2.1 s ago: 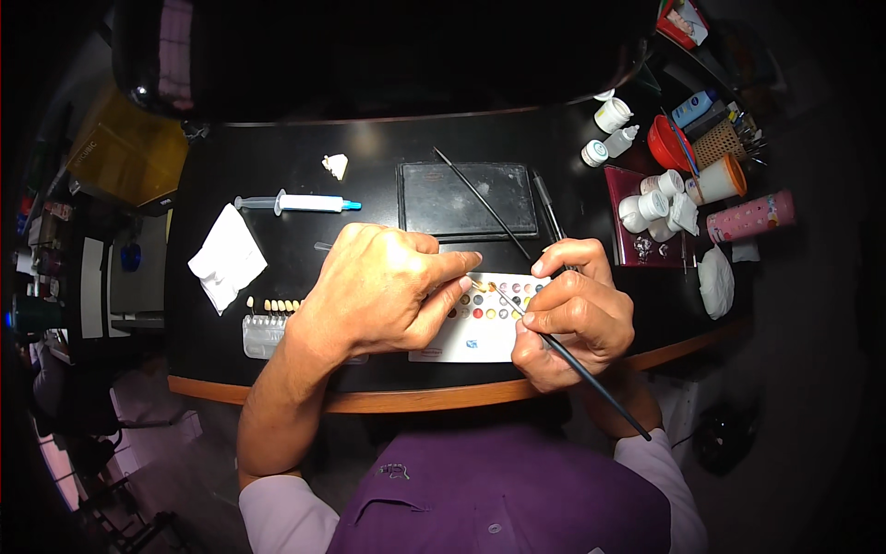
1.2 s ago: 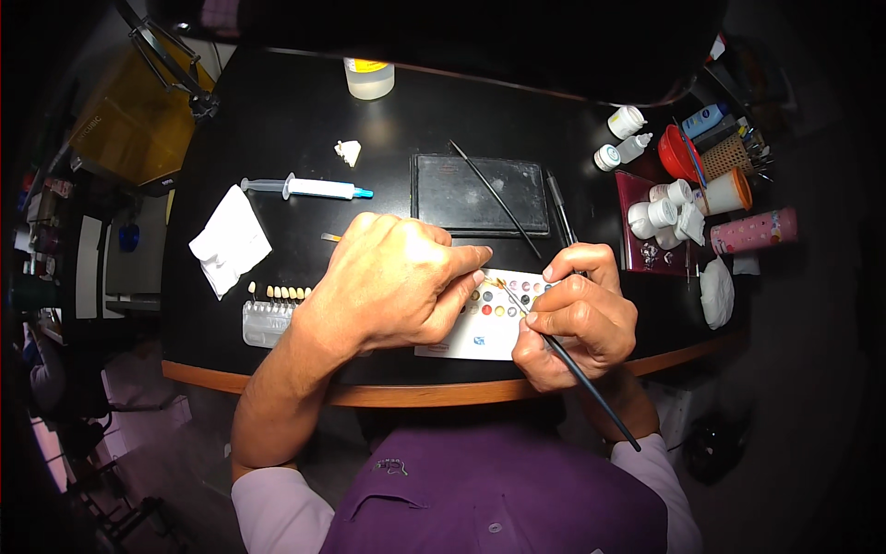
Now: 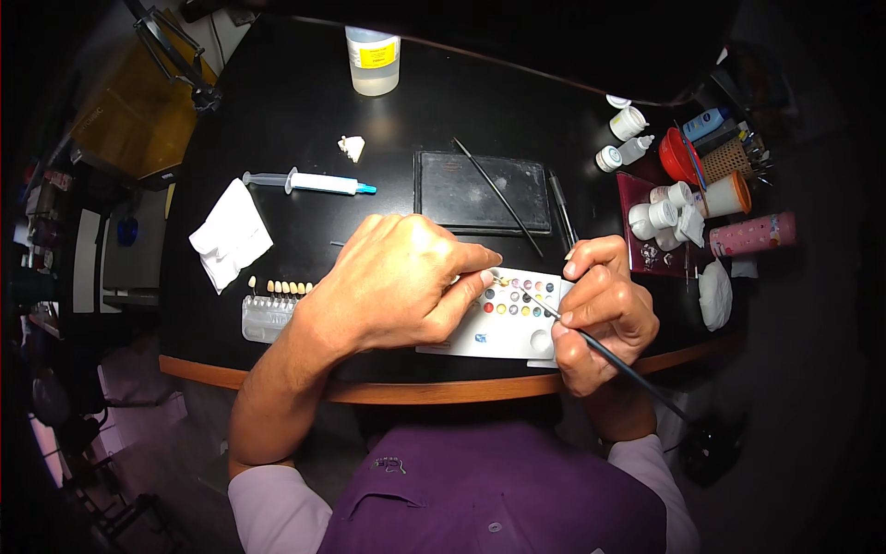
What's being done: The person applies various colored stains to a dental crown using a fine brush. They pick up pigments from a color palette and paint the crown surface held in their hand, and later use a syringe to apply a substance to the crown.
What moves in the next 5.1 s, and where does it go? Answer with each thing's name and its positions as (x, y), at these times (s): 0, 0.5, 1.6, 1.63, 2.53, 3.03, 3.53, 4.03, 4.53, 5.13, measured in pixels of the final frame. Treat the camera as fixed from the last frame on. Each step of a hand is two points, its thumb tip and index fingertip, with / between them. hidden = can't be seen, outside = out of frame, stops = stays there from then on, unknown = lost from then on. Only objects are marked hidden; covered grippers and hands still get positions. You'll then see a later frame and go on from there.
fine black-handled brush: (609, 356) (628, 352) (622, 353) (622, 354) (607, 355) (601, 359) (589, 365) (619, 361) (596, 391) (592, 390)
metal tweezers: (413, 262) (416, 252) (459, 336) (459, 336) (467, 344) (465, 342) (463, 344) (438, 296) stops
small ivory dental crown: (504, 281) (489, 260) (524, 252) (526, 252) (536, 262) (534, 261) (534, 260) (501, 206) (495, 212) (499, 215)
left hand: (477, 277)/(483, 257) (464, 255)/(473, 236) (517, 264)/(523, 294) (518, 265)/(525, 294) (524, 274)/(531, 302) (519, 272)/(525, 303) (520, 270)/(527, 307) (487, 222)/(508, 257) stops
right hand: (560, 320)/(572, 315) (597, 326)/(605, 327) (583, 320)/(594, 310) (575, 317)/(588, 307) (558, 305)/(581, 304) (554, 306)/(577, 306) (547, 307)/(566, 311) (578, 330)/(586, 328) (562, 357)/(568, 359) (559, 355)/(565, 358)

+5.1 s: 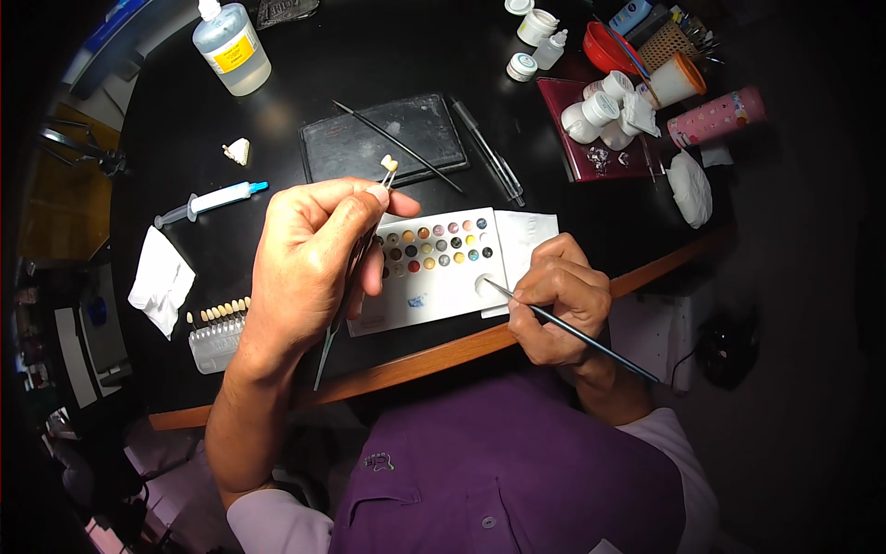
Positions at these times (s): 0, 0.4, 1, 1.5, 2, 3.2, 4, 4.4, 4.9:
fine black-handled brush: (570, 330) (581, 326) (539, 275) (531, 280) (528, 279) (541, 286) (550, 281) (548, 280) (539, 281)
metal tweezers: (349, 278) (361, 288) (368, 299) (371, 299) (378, 300) (385, 301) (386, 300) (382, 301) (376, 303)
small ivory dental crown: (389, 163) (404, 173) (422, 185) (422, 185) (424, 186) (437, 189) (444, 192) (440, 194) (432, 191)
left hand: (376, 178)/(412, 212) (393, 188)/(426, 218) (400, 200)/(450, 222) (402, 201)/(447, 226) (405, 206)/(446, 225) (418, 207)/(445, 220) (422, 212)/(442, 222) (421, 210)/(443, 226) (410, 204)/(447, 228)
right hand: (522, 298)/(528, 301) (521, 296)/(532, 295) (463, 223)/(479, 222) (457, 230)/(473, 229) (458, 226)/(470, 227) (464, 236)/(480, 228) (478, 236)/(497, 228) (471, 236)/(490, 227) (463, 236)/(477, 233)

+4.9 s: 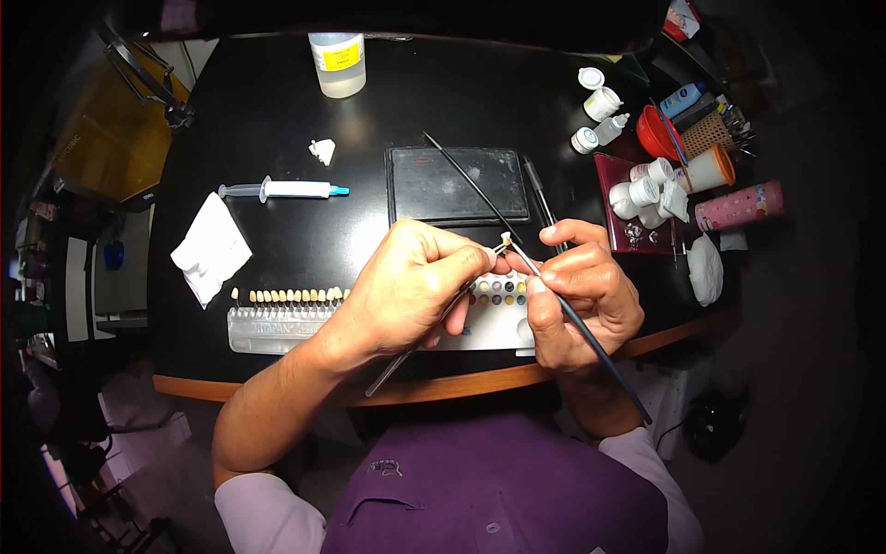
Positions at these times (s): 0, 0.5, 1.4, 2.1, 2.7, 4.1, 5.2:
fine black-handled brush: (581, 328) (582, 331) (584, 330) (627, 310) (628, 313) (623, 331) (645, 326)
metal tweezers: (436, 323) (436, 322) (430, 318) (415, 283) (438, 226) (430, 234) (434, 233)
small ivory dental crown: (505, 238) (506, 237) (502, 236) (510, 245) (497, 279) stops
left hand: (487, 244)/(508, 271) (488, 245)/(507, 273) (485, 242)/(506, 269) (493, 253)/(503, 268) (471, 265)/(508, 235) (465, 279)/(500, 246) (461, 272)/(500, 240)
right hand: (527, 281)/(542, 282) (531, 285)/(542, 284) (527, 279)/(544, 281) (581, 280)/(598, 265) (579, 306)/(596, 301) (558, 305)/(573, 308) (572, 298)/(591, 303)

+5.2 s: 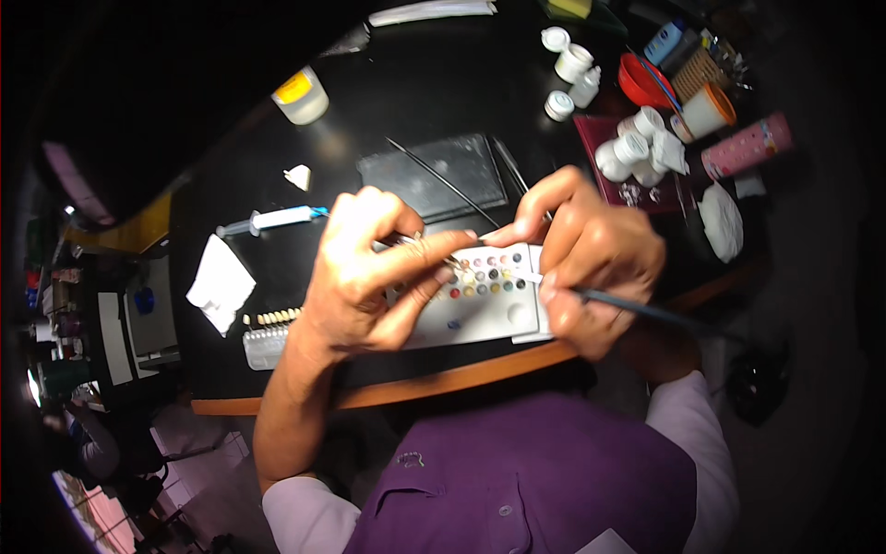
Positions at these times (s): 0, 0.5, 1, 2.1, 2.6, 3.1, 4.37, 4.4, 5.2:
fine black-handled brush: (630, 306) (607, 352) (594, 360) (599, 332) (596, 334) (592, 335) (588, 342) stops
small ivory dental crown: (467, 276) (470, 265) (469, 264) (481, 295) (481, 296) (480, 298) (474, 300) stops
left hand: (437, 272)/(465, 235) (435, 263)/(458, 226) (435, 263)/(458, 226) (444, 291)/(476, 258) (447, 292)/(478, 257) (445, 296)/(468, 256) (439, 296)/(463, 265) stops
right hand: (544, 285)/(564, 288) (562, 323)/(568, 322) (553, 326)/(559, 326) (535, 308)/(544, 308) (528, 308)/(541, 312) (529, 311)/(539, 314) (526, 314)/(535, 317) stops

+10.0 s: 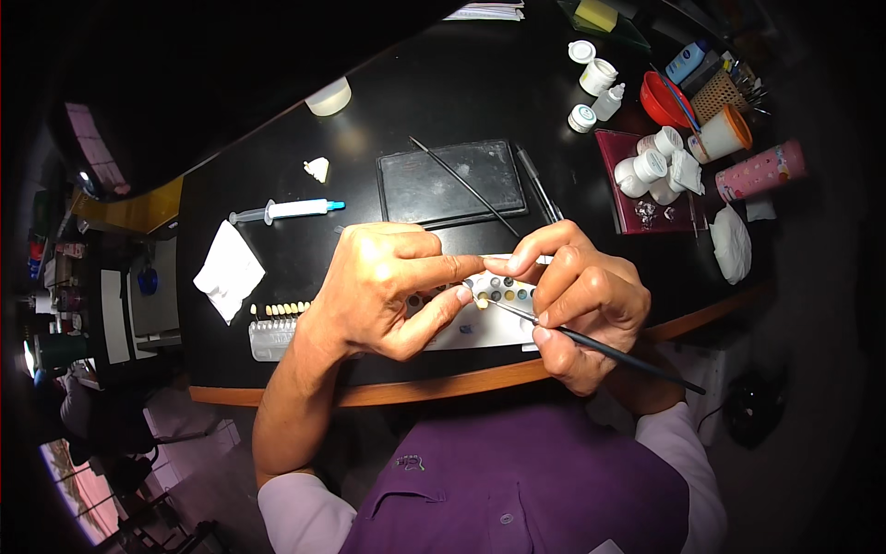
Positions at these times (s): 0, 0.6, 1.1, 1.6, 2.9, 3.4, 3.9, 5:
fine black-handled brush: (597, 346) (589, 360) (594, 366) (572, 363) (584, 366) (588, 366) (593, 364) (579, 364)
right hand: (545, 317)/(550, 315) (534, 321)/(536, 328) (541, 329)/(547, 334) (526, 317)/(536, 327) (529, 329)/(542, 332) (535, 328)/(545, 332) (543, 330)/(551, 333) (526, 323)/(537, 328)

